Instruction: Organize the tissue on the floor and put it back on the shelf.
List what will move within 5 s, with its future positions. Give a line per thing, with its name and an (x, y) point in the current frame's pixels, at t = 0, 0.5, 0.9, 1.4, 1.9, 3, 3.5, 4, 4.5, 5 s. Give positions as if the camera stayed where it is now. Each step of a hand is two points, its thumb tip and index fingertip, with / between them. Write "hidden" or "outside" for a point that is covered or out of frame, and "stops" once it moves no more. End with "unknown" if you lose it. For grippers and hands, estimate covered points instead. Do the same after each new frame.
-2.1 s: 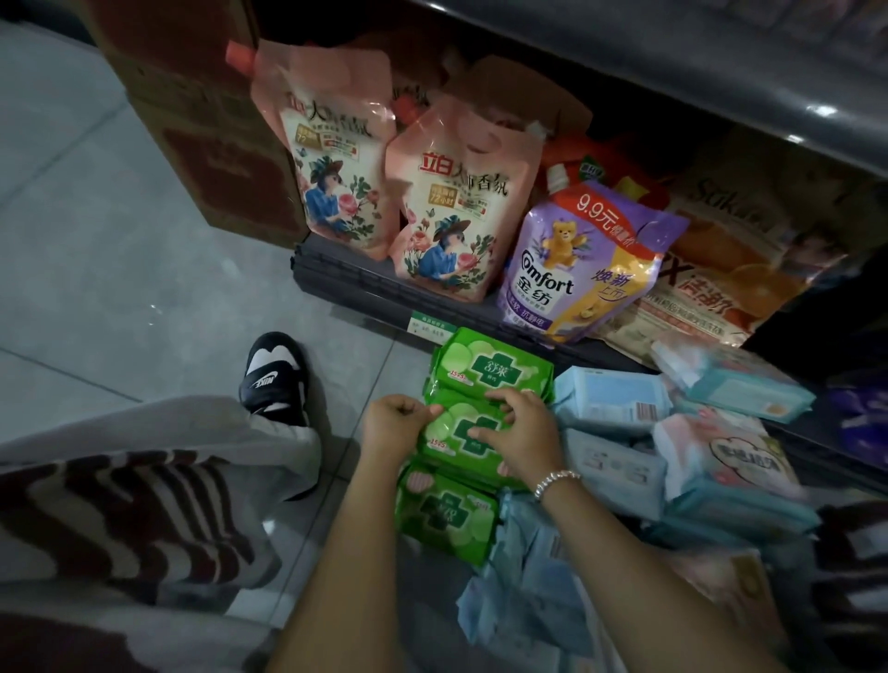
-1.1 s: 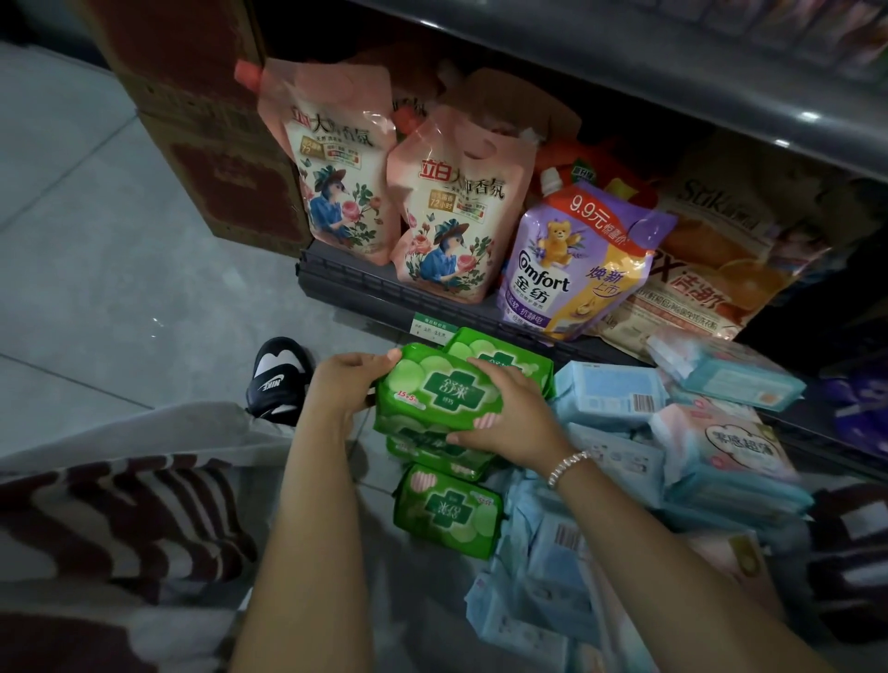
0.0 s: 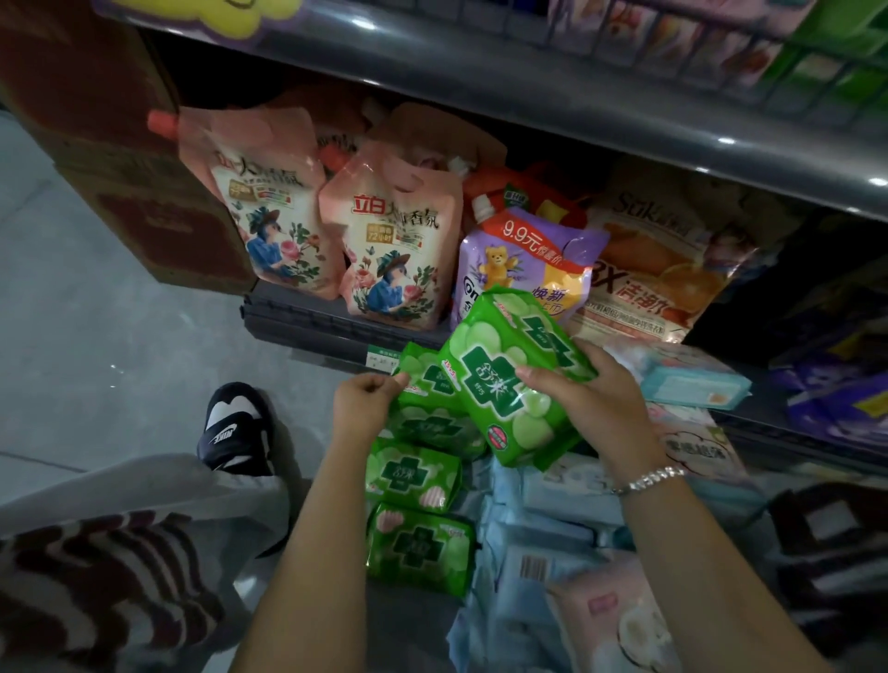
green tissue pack: (513, 375) (624, 342) outside hidden outside outside outside outside outside outside
green tissue pack: (436, 402) (445, 360) (721, 275) outside outside outside hidden hidden hidden hidden
left hand: (407, 375)/(400, 395) (401, 281)/(390, 316) (597, 99)/(574, 131) outside outside outside outside outside outside outside
right hand: (517, 372)/(540, 349) (699, 344)/(658, 300) outside unknown

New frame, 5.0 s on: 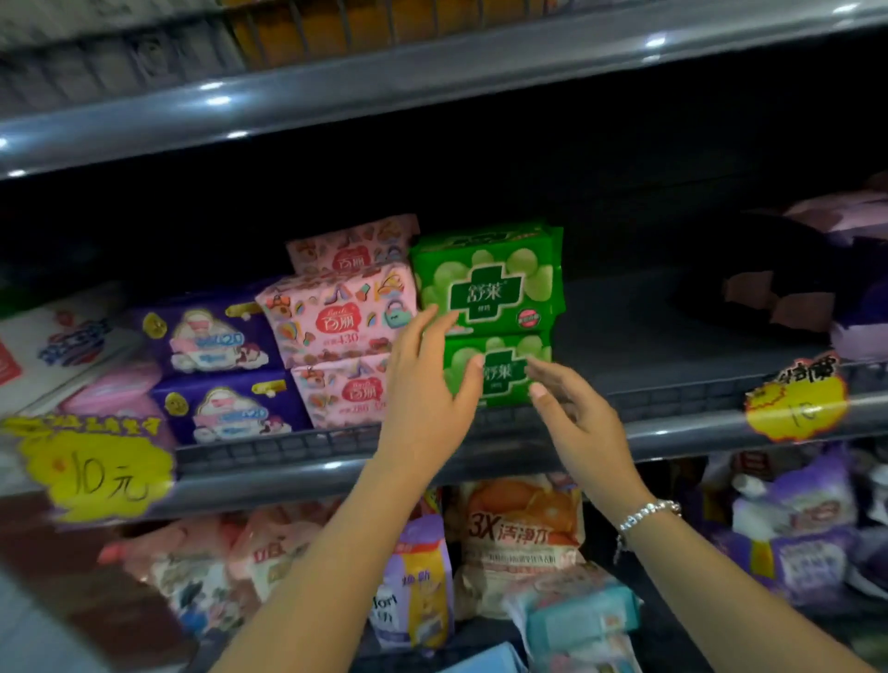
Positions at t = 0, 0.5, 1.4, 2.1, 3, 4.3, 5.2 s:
green tissue pack: hidden outside outside outside outside (524, 155) (478, 158)
green tissue pack: hidden outside outside outside outside (380, 304) (424, 286)
left hand: (478, 352)/(454, 311) (338, 620)/(336, 598) outside outside outside (326, 274)/(331, 309) (359, 263)/(368, 302)
right hand: (530, 385)/(523, 357) (384, 649)/(375, 619) outside outside (361, 572)/(362, 605) (624, 131)/(611, 139) (510, 205)/(530, 200)

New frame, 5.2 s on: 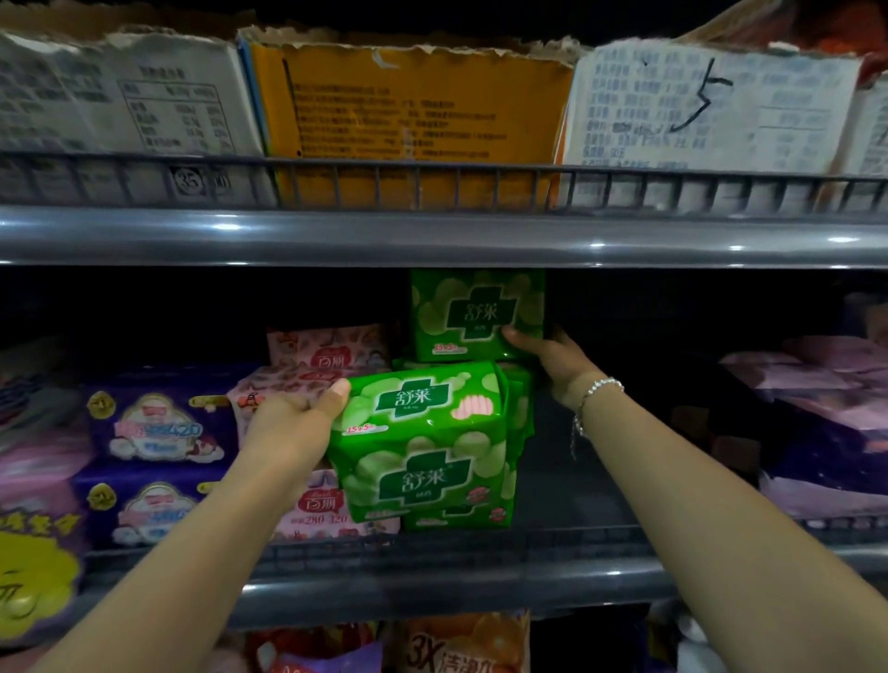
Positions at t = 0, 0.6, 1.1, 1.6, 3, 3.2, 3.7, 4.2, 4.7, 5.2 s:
green tissue pack: (519, 405) (519, 405) (519, 405) (519, 405) (519, 405) (519, 405) (519, 405) (519, 405) (464, 407) (466, 407)
green tissue pack: (477, 314) (473, 294) (473, 294) hidden hidden hidden hidden hidden hidden hidden
green tissue pack: (420, 444) (436, 439) (500, 363) (471, 325) (467, 309) (459, 312) stops
left hand: (347, 379)/(348, 415) (366, 372)/(369, 402) (419, 289)/(421, 317) (438, 338)/(408, 305) (473, 328)/(445, 321) (463, 319)/(428, 314) (444, 315)/(406, 306) (448, 352)/(426, 342) (448, 396)/(424, 357) (432, 430)/(413, 382)
right hand: (493, 335)/(510, 325) (510, 336)/(524, 325) (556, 368)/(561, 327) (516, 323)/(523, 320) (495, 318)/(496, 308) (482, 317)/(484, 315) (480, 316)/(493, 322) (504, 339)/(511, 332) (486, 386)/(490, 350) (497, 434)/(533, 385)

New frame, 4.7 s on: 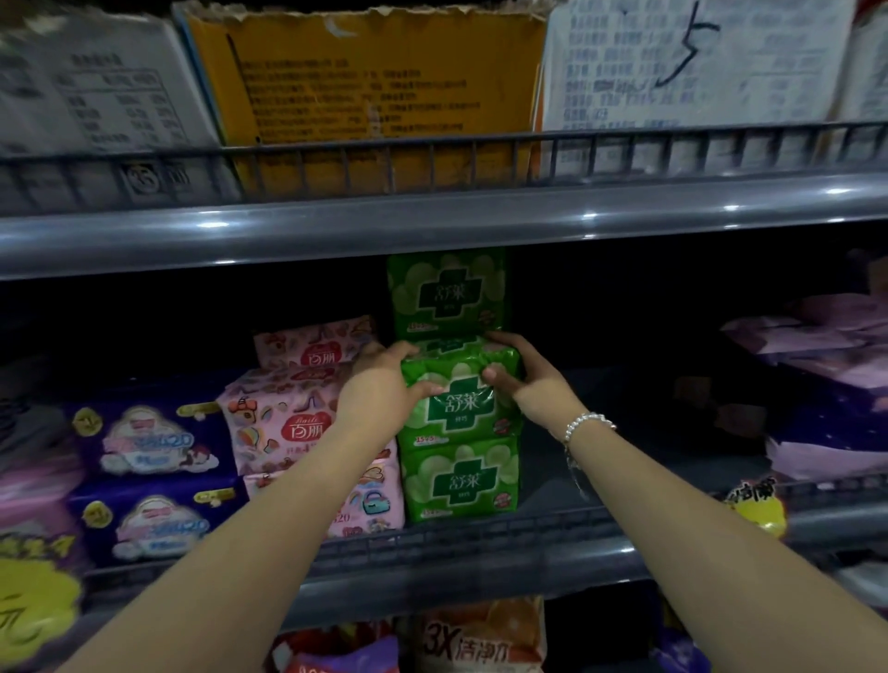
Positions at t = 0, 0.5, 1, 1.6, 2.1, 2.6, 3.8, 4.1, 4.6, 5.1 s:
green tissue pack: hidden hidden hidden outside outside outside outside (455, 537) (461, 319) (462, 356)
left hand: (443, 386)/(416, 348) (428, 423)/(405, 375) outside outside outside outside outside/(265, 570) (407, 494)/(394, 465) (421, 308)/(406, 291) (454, 366)/(362, 278)
right hand: (482, 372)/(483, 335) (495, 421)/(530, 368) outside outside outside outside outside/(434, 642) (515, 495)/(535, 453) (520, 293)/(523, 268) (522, 355)/(525, 279)

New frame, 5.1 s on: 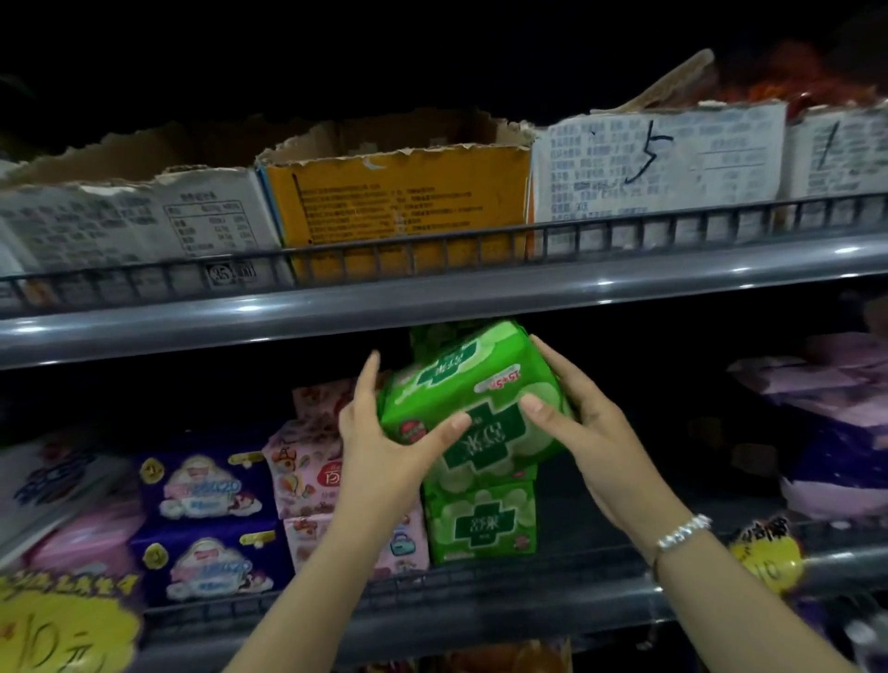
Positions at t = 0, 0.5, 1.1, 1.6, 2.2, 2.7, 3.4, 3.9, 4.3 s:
green tissue pack: (475, 411) (485, 503) (481, 411) (473, 361) stops
left hand: (468, 419)/(390, 345) (473, 503)/(477, 499) (464, 424)/(429, 383) (455, 369)/(414, 355) (453, 382)/(386, 341) (467, 533)/(452, 439) (448, 504)/(405, 446) (437, 533)/(406, 477) (461, 655)/(439, 597)
right hand: (525, 408)/(525, 343) (517, 481)/(518, 417) (531, 386)/(541, 368) (506, 357)/(513, 342) (515, 394)/(533, 375) (505, 487)/(511, 469) (508, 462)/(529, 434) (507, 486)/(536, 460) (514, 652)/(518, 596)

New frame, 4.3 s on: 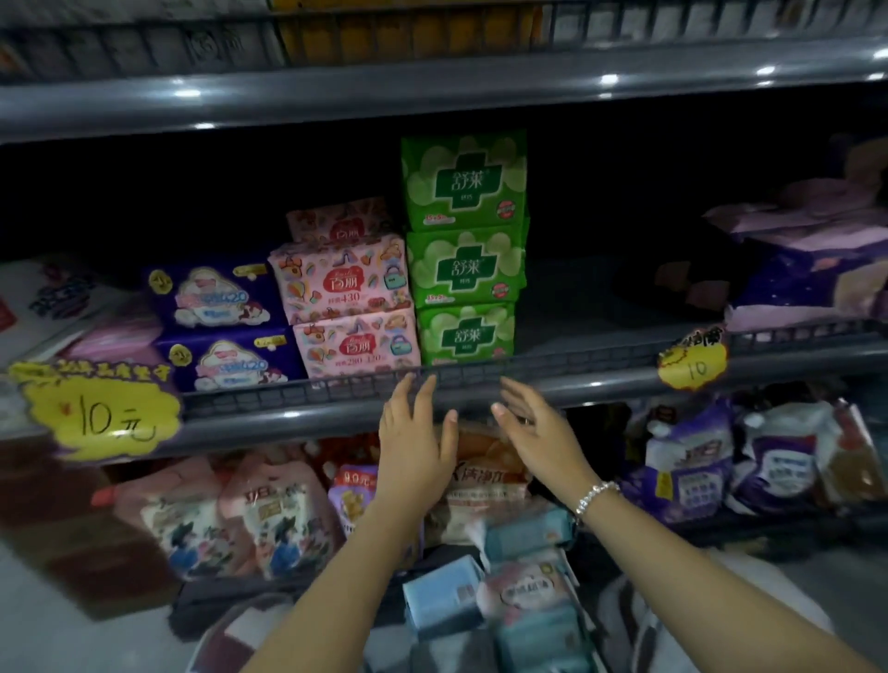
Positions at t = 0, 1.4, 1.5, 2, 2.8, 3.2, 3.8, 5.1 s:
pink and blue tissue pack: (529, 599) (534, 600) (532, 594) (536, 609) outside (587, 613) (581, 471) (686, 302)
pink and blue tissue pack: hidden outside outside outside outside (527, 656) (500, 505) (584, 316)
left hand: (451, 410)/(432, 378) (507, 595)/(506, 607) (509, 586)/(498, 603) (504, 604)/(486, 600) outside (504, 632)/(484, 601) (487, 494)/(469, 477) (585, 305)/(581, 280)
right hand: (492, 408)/(497, 377) (557, 601)/(565, 598) (556, 590)/(567, 594) (544, 593)/(553, 587) (570, 662)/outside (600, 596)/(593, 610) (605, 466)/(585, 465) (691, 303)/(710, 298)

